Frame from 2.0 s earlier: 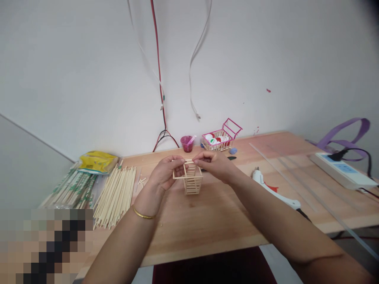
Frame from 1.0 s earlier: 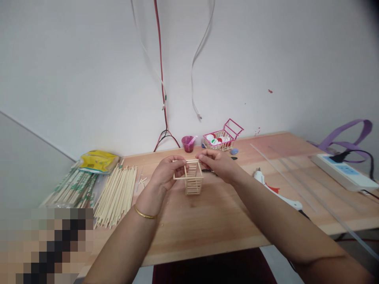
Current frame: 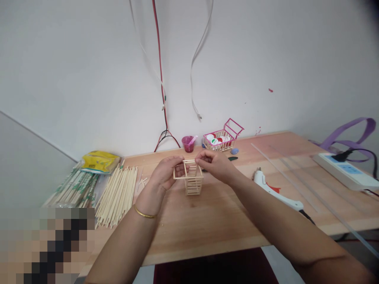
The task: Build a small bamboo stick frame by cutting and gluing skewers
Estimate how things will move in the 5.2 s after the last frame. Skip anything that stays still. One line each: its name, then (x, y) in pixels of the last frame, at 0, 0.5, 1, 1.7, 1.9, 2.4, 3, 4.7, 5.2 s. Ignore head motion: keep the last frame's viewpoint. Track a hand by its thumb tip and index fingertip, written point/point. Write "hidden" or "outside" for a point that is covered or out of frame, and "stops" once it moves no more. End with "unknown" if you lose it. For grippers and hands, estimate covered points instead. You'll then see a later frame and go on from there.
white hot glue gun: (272, 190) (272, 190) (272, 190) (272, 190) (272, 190) (272, 190) (272, 190) hidden (223, 163)
bamboo crossbar stick: (189, 161) (189, 161) (189, 161) (189, 161) (188, 160) (192, 155) (190, 155) (178, 155) (183, 159)
left hand: (185, 158)/(183, 159) (188, 161)/(184, 161) (187, 162)/(184, 161) (187, 162)/(184, 161) (185, 158)/(182, 160) (181, 152)/(181, 158) (179, 153)/(180, 153) (176, 159)/(179, 159) (182, 162)/(186, 162)
right hand: (196, 160)/(197, 162) (196, 161)/(198, 163) (197, 156)/(198, 163) (195, 161)/(196, 163) (195, 160)/(196, 163) (200, 155)/(202, 158) (199, 157)/(200, 153) unknown

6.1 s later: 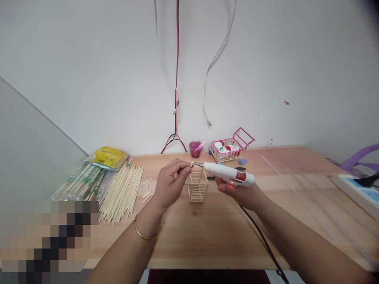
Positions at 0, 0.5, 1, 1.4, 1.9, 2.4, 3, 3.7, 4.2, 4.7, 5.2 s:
white hot glue gun: (229, 174) (231, 172) (224, 182) (223, 181) (222, 181) (250, 189) (253, 188) (259, 187) stops
bamboo crossbar stick: (191, 165) (190, 165) (182, 162) (183, 162) (183, 162) (182, 162) (189, 169) (194, 166) (190, 167) stops
left hand: (191, 169)/(194, 169) (189, 168)/(191, 167) (183, 163)/(183, 163) (184, 163)/(184, 163) (184, 164)/(184, 164) (184, 164)/(184, 163) (196, 176)/(192, 162) (185, 165)/(182, 154) (184, 163)/(181, 160) (184, 167)/(184, 162) (184, 168)/(184, 163)
right hand: (214, 186)/(224, 188) (216, 183)/(224, 183) (209, 196)/(218, 194) (208, 196)/(215, 193) (208, 193)/(218, 191) (247, 199)/(251, 195) (225, 179)/(217, 173) (205, 166)/(203, 168) (199, 167)/(197, 169) stops

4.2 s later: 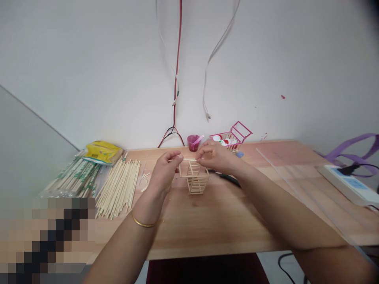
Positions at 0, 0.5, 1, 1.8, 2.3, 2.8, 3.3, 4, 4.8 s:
bamboo crossbar stick: (190, 159) (190, 159) (190, 160) (194, 161) (195, 161) (197, 158) (197, 159) (181, 171) (190, 178)
left hand: (184, 156)/(181, 153) (184, 160)/(183, 155) (184, 161)/(184, 156) (185, 160)/(184, 156) (185, 160)/(184, 157) (187, 158)/(187, 155) (186, 160)/(187, 154) (194, 164)/(197, 163) (199, 170)/(206, 170)
right hand: (199, 160)/(197, 161) (198, 161)/(197, 162) (199, 160)/(197, 162) (210, 162)/(214, 168) (206, 171)/(212, 181) (206, 173)/(209, 178) (204, 171)/(207, 177) (210, 167)/(210, 168) (207, 170)/(205, 174)

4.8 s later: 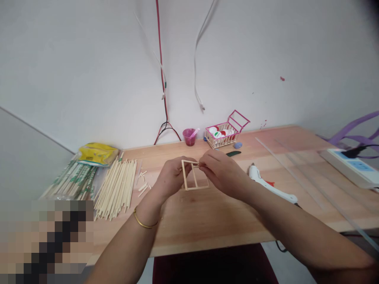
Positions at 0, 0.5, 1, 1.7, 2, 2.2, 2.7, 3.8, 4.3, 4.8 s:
bamboo stick basket frame: (195, 174) (196, 175) (195, 174) (193, 173) (193, 173) (194, 173) (187, 173) (189, 181) (187, 165) (184, 162)
bamboo crossbar stick: (184, 174) (186, 175) (184, 174) (181, 172) (182, 172) (182, 172) (191, 170) (198, 172) (182, 150) (180, 146)
left hand: (193, 166)/(201, 165) (193, 166)/(201, 165) (193, 165)/(200, 164) (194, 163)/(199, 164) (194, 164)/(200, 164) (194, 165)/(199, 164) (184, 164)/(188, 162) (186, 170)/(189, 170) (179, 155)/(181, 151) (181, 156)/(183, 148)
right hand: (202, 165)/(200, 169) (202, 166)/(201, 170) (204, 164)/(202, 167) (204, 163)/(202, 164) (201, 167)/(201, 168) (201, 167)/(201, 168) (200, 166)/(201, 169) (203, 173)/(202, 172) (200, 177)/(197, 168) (196, 168)/(197, 172)

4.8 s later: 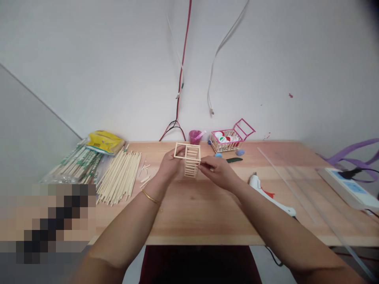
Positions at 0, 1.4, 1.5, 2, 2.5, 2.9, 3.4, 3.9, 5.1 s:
left hand: (187, 153)/(190, 147) (169, 161)/(168, 160) (168, 161)/(168, 160) (148, 156)/(149, 156) unknown
right hand: (200, 167)/(200, 170) (207, 179)/(208, 178) (207, 179)/(208, 178) (205, 175)/(204, 173) (205, 176)/(202, 173) stops

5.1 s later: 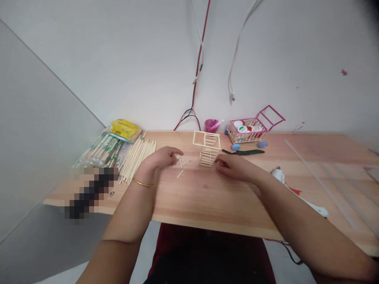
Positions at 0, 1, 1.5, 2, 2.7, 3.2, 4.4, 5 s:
short bamboo piece: (179, 160) (185, 152) (206, 164) (210, 166) (210, 159) (213, 161) (215, 153) (228, 142)
left hand: (176, 161)/(182, 156) (183, 153)/(180, 156) (204, 165)/(204, 168) (206, 171)/(209, 173) (209, 166)/(211, 165) (210, 161)/(210, 163) (194, 147)/(189, 165) (194, 147)/(192, 147)
right hand: (220, 168)/(215, 165) (230, 143)/(228, 145) (212, 167)/(208, 165) (217, 165)/(217, 168) (215, 165)/(224, 172) (218, 162)/(216, 164) (223, 156)/(218, 159) (230, 145)/(229, 146)

